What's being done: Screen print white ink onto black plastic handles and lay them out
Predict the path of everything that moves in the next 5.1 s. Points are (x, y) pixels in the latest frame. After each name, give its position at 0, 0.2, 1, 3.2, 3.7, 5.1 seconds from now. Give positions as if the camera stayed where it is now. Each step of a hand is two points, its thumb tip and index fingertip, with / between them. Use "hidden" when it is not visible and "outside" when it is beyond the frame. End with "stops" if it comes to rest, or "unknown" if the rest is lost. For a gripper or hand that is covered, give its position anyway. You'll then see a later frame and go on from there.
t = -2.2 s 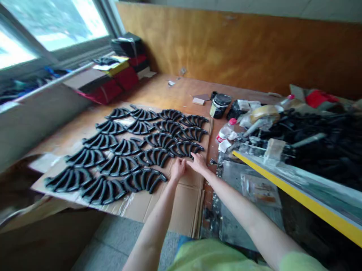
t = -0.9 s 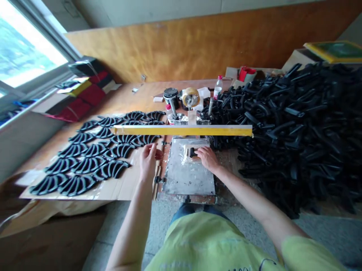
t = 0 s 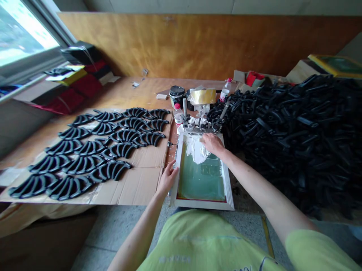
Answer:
yellow-edged screen printing frame: (202, 170) (202, 170) (208, 159) (207, 165) (201, 170) (201, 137)
small wooden squeegee: (204, 142) (200, 155) (204, 126) (204, 126) (203, 145) (208, 126)
left hand: (178, 168)/(176, 162) (178, 168)/(177, 162) (160, 139)/(172, 140) (163, 153)/(172, 154) (178, 172)/(175, 166) (189, 168)/(194, 172)
right hand: (204, 143)/(202, 142) (206, 154)/(203, 157) (224, 129)/(222, 127) unknown

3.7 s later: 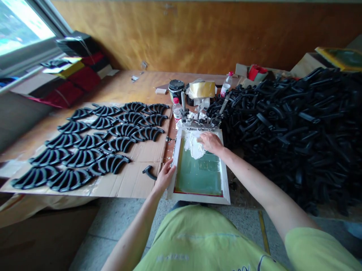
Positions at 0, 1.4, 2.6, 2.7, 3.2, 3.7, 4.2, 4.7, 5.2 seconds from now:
yellow-edged screen printing frame: (199, 166) (199, 132) (207, 145) (202, 162) (200, 165) (201, 166) (209, 139) (200, 129) (200, 129)
small wooden squeegee: (201, 140) (205, 120) (205, 120) (205, 120) (199, 146) (200, 155) (203, 118) stops
black plastic handle: hidden (184, 165) (148, 176) (144, 177) stops
black plastic handle: hidden hidden hidden hidden hidden hidden (202, 154) (170, 174) (143, 183)
left hand: (175, 166)/(173, 161) (187, 162)/(192, 167) (158, 131)/(171, 136) (164, 146)/(173, 148) (176, 165)/(174, 158) (176, 164)/(173, 157) (158, 129)/(170, 129) (167, 174)/(173, 177) (144, 177)/(143, 187)
right hand: (203, 143)/(201, 144) (198, 166)/(195, 164) (213, 152)/(212, 150) unknown

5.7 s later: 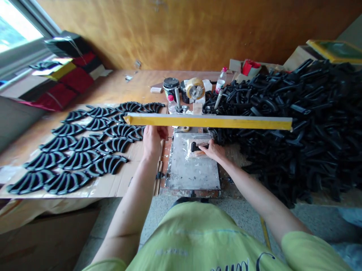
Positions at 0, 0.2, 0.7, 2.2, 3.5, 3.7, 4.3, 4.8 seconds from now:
yellow-edged screen printing frame: (205, 121) (205, 133) (200, 156) (205, 135) (211, 124) (211, 124) (211, 124) (199, 160)
black plastic handle: (135, 180) (126, 178) stops
black plastic handle: (199, 147) (195, 149) hidden (196, 148) (133, 184) (133, 181) (127, 181) (127, 181)
black plastic handle: hidden hidden hidden hidden (224, 145) (198, 148) (195, 147) hidden
left hand: (153, 119)/(166, 124) (152, 124)/(164, 124) (161, 144)/(169, 145) (156, 124)/(166, 125) (135, 183)/(145, 187) (137, 179)/(143, 186) (151, 138)/(156, 142) (161, 146)/(169, 147)
right hand: (201, 147)/(210, 144) (198, 154)/(198, 146) (218, 138)/(216, 133) (222, 129)/(222, 127) (217, 145)/(220, 144) (193, 143)/(196, 143) (196, 152)/(192, 145) (221, 132)/(218, 130)

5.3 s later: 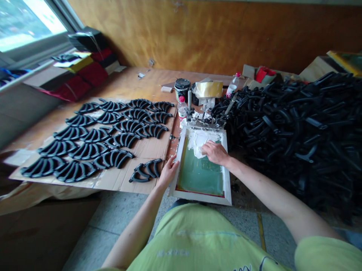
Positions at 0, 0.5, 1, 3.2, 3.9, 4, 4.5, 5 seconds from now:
yellow-edged screen printing frame: (203, 165) (202, 165) (221, 127) (209, 132) (209, 132) (209, 132) (217, 129) (209, 159)
small wooden squeegee: (205, 149) (205, 146) (211, 117) stops
black plastic handle: (157, 166) (157, 166) hidden (157, 144) hidden hidden hidden hidden
black plastic handle: (150, 169) (150, 169) hidden (150, 145) hidden hidden hidden hidden
black plastic handle: (144, 172) (144, 172) hidden (139, 144) hidden hidden hidden hidden
black plastic handle: (139, 178) (139, 178) (139, 178) (133, 145) hidden hidden hidden hidden
black plastic handle: hidden hidden (206, 152) (138, 152) hidden hidden hidden hidden
black plastic handle: hidden hidden hidden hidden (252, 177) (248, 169) (202, 150) hidden
left hand: (179, 162)/(177, 156) (179, 161)/(177, 155) (167, 122)/(176, 123) (143, 152)/(143, 155) (154, 162)/(153, 162) (162, 158)/(160, 158) (169, 129)/(168, 131) (167, 142)/(174, 143)
right hand: (207, 149)/(205, 150) (203, 148)/(201, 145) (226, 141)/(224, 138) (152, 153)/(154, 146) (254, 181)/(247, 176) (246, 171)/(241, 167) (201, 148)/(197, 142) (229, 143)/(225, 142)

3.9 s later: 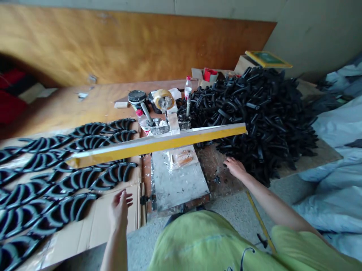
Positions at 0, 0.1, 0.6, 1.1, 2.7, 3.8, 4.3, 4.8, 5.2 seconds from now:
yellow-edged screen printing frame: (167, 143) (167, 143) (177, 136) (181, 165) (183, 173) (172, 137) (179, 130) (184, 167) (184, 171)
small wooden squeegee: (174, 123) (174, 123) (174, 123) (174, 123) (170, 136) (171, 127) (171, 127) (171, 127) (173, 145)
black plastic handle: (227, 163) (222, 159) (177, 157) hidden hidden hidden hidden hidden (125, 206)
black plastic handle: hidden hidden hidden hidden hidden (219, 145) (177, 159) hidden hidden
left hand: (127, 191)/(126, 192) (134, 184)/(133, 183) (126, 151)/(128, 154) (128, 167)/(141, 163) (144, 175)/(148, 170) unknown
right hand: (230, 166)/(224, 164) (221, 161)/(216, 158) (175, 156)/(169, 151) (198, 142)/(195, 142) (175, 138)/(169, 127) (219, 150)/(216, 148) (175, 156)/(170, 151) (201, 140)/(198, 137) (176, 146)/(175, 144)

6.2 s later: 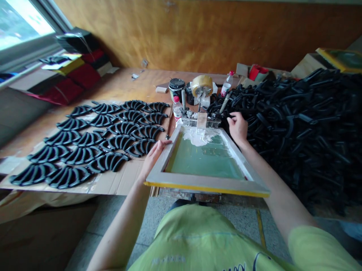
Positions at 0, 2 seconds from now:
right hand: (226, 122)/(226, 117) (225, 134)/(222, 127)

